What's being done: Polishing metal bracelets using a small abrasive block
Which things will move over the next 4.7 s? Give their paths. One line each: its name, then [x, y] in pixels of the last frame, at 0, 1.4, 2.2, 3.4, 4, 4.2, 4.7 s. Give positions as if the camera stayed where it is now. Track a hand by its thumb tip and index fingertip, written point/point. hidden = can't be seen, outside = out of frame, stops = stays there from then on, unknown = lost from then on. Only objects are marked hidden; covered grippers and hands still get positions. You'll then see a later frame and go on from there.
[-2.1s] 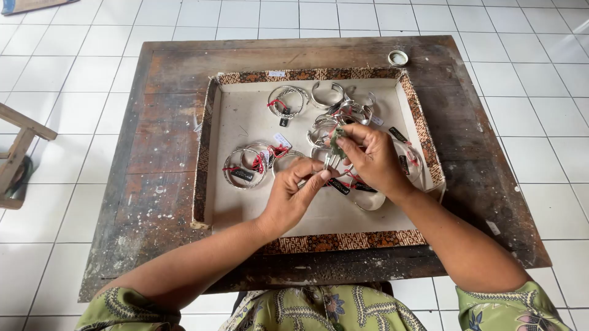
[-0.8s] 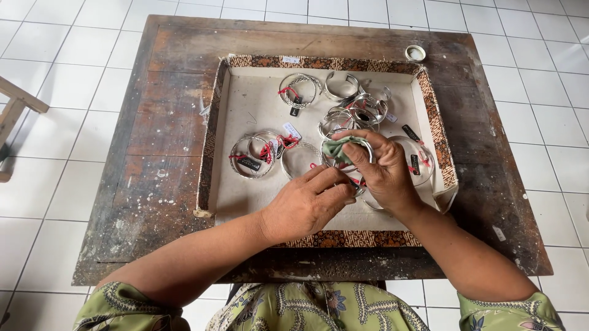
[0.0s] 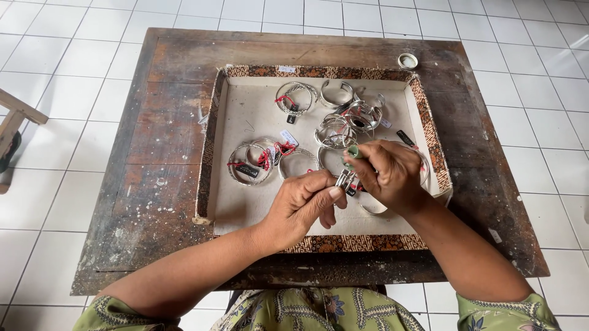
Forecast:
silver multi-band cuff bracelet: [347, 177] [345, 177] [342, 167] [342, 164] [345, 164] stops
small green abrasive pad: [352, 153] [348, 156] [338, 154] [338, 147] [355, 140] [347, 135] [343, 143]
left hand: [338, 190]/[341, 206] [336, 181]/[341, 194] [344, 186]/[343, 182] [341, 186]/[342, 194] [337, 183]/[342, 189] [337, 179]/[341, 181] [347, 188]/[346, 191]
right hand: [352, 156]/[354, 152] [346, 154]/[337, 144] [342, 143]/[334, 150] [343, 149]/[329, 132] [350, 141]/[345, 143] [354, 136]/[333, 138] [338, 140]/[331, 140]

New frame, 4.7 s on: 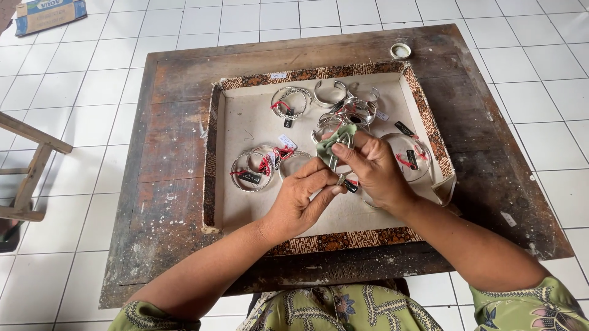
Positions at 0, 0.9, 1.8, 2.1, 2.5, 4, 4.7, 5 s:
silver multi-band cuff bracelet: [338, 160] [315, 148] [317, 154] [329, 165] [329, 159] [326, 172] stops
small green abrasive pad: [335, 143] [328, 165] [316, 166] [313, 170] [315, 156] [318, 154] [321, 155] [324, 158]
left hand: [342, 186]/[342, 189] [305, 143]/[301, 119] [311, 170]/[309, 127] [344, 191]/[329, 131] [335, 187]/[322, 141] [335, 177]/[332, 160] [335, 182]/[332, 173] [332, 179]/[331, 161]
right hand: [330, 140]/[323, 140] [324, 173]/[327, 167] [321, 168]/[312, 161] [320, 170]/[322, 165] [324, 158]/[326, 157] [327, 157]/[320, 139] [325, 157]/[328, 152] [319, 157]/[318, 146]

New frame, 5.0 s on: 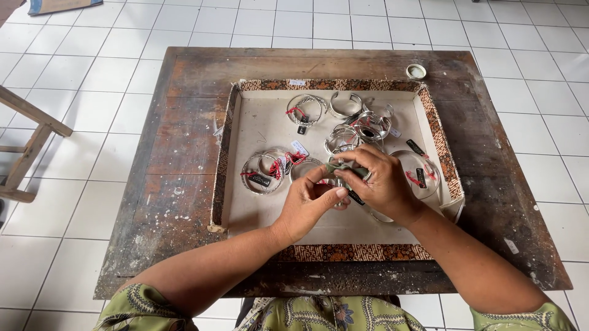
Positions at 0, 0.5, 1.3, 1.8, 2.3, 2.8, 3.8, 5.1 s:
silver multi-band cuff bracelet: [340, 184] [337, 189] [344, 180] [350, 182] [347, 179] [344, 183] [335, 166] [357, 181]
small green abrasive pad: [339, 169] [344, 170] [341, 174] [338, 177] [339, 175] [337, 178] [358, 163] [342, 182]
left hand: [345, 191]/[343, 172] [337, 190]/[344, 181] [356, 203]/[343, 162] [360, 207]/[349, 157] [357, 207]/[344, 152] [356, 209]/[341, 153] [347, 191]/[321, 139] [364, 206]/[352, 155]
right hand: [334, 168]/[335, 157] [341, 168]/[342, 164] [342, 172]/[355, 164] [336, 179]/[344, 172] [334, 175]/[341, 168] [334, 176]/[332, 173] [354, 158]/[352, 151] [352, 183]/[343, 166]

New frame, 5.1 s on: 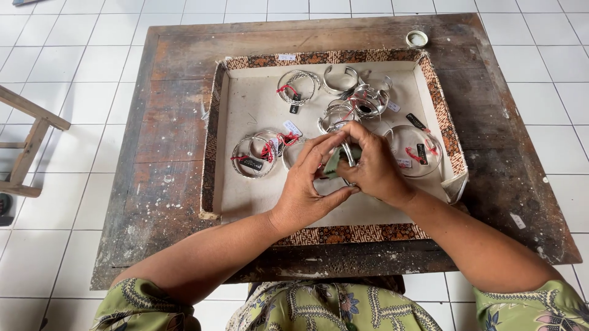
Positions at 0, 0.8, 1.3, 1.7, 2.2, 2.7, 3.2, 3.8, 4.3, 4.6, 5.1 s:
silver multi-band cuff bracelet: [349, 160] [351, 164] [342, 154] [344, 159] [342, 156] [340, 155] [342, 162] [342, 177] [341, 182] [343, 170] [341, 158]
small green abrasive pad: [335, 162] [337, 165] [334, 156] [335, 157] [333, 155] [344, 139] [341, 151] [342, 153] [349, 165] [364, 152] [358, 152]
left hand: [357, 186]/[342, 132] [358, 190]/[346, 137] [350, 181]/[327, 128] [352, 187]/[332, 137] [345, 181]/[322, 126] [346, 174]/[332, 127] [347, 181]/[331, 132] [340, 179]/[338, 137] [332, 174]/[342, 142] [342, 179]/[335, 133] [346, 181]/[331, 130]
right hand: [346, 163]/[336, 145] [333, 162]/[331, 143] [342, 146]/[343, 125] [342, 144]/[333, 132] [347, 140]/[337, 136] [349, 148]/[344, 133] [332, 148]/[332, 136] [337, 153]/[334, 147] [346, 161]/[353, 157] [348, 152]/[349, 132] [351, 151]/[356, 140]

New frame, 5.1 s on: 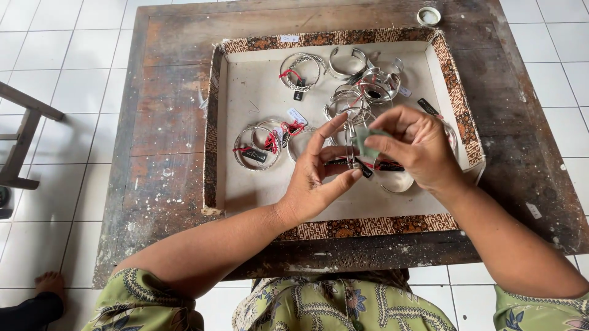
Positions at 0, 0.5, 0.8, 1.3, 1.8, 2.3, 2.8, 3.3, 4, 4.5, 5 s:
silver multi-band cuff bracelet: [352, 149] [358, 157] [364, 160] [366, 163] [367, 163] [358, 156] [338, 139] [342, 149] [358, 149] [361, 135] [354, 132]
small green abrasive pad: [370, 142] [378, 153] [378, 150] [383, 154] [380, 153] [384, 147] [373, 149] [380, 160] [395, 152] [417, 111] [389, 121]
left hand: [358, 173]/[340, 119] [370, 183]/[353, 121] [377, 188]/[359, 124] [378, 189]/[360, 129] [376, 188]/[371, 133] [366, 184]/[355, 122] [316, 124]/[347, 117] [324, 126]/[338, 107] [359, 150]/[363, 150] [357, 161]/[363, 158] [355, 156]/[359, 152]
right hand: [362, 141]/[368, 128] [351, 153]/[359, 149] [358, 147]/[370, 142] [360, 147]/[371, 147] [353, 151]/[363, 149] [362, 151]/[364, 148] [356, 157]/[354, 145] [358, 166]/[353, 163] [378, 148]/[366, 144] [401, 112]/[397, 101] [385, 126]/[387, 118]

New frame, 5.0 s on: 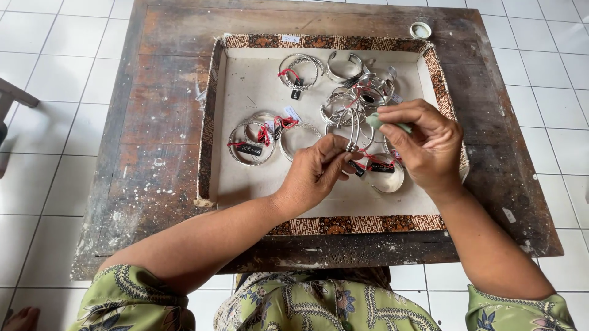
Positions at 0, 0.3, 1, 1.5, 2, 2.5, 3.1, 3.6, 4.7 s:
silver multi-band cuff bracelet: [351, 131] [357, 137] [353, 129] [364, 141] [355, 129] [357, 129] [358, 139] [352, 133] [349, 136]
small green abrasive pad: [385, 122] [378, 126] [377, 149] [389, 128] [374, 148] [369, 157] [383, 137] [361, 149] [376, 140]
left hand: [350, 155]/[354, 151] [352, 159]/[355, 155] [346, 150]/[344, 146] [353, 164]/[355, 158] [346, 152]/[348, 150] [347, 152]/[348, 149] [348, 152]/[349, 149] [343, 150]/[341, 149] [342, 149]/[341, 150]
right hand: [380, 126]/[383, 119] [369, 127]/[376, 119] [371, 144]/[372, 145] [381, 125]/[385, 123] [374, 146]/[370, 147] [369, 153]/[361, 160] [377, 136]/[381, 138] [359, 146]/[353, 143] [365, 135]/[364, 129]

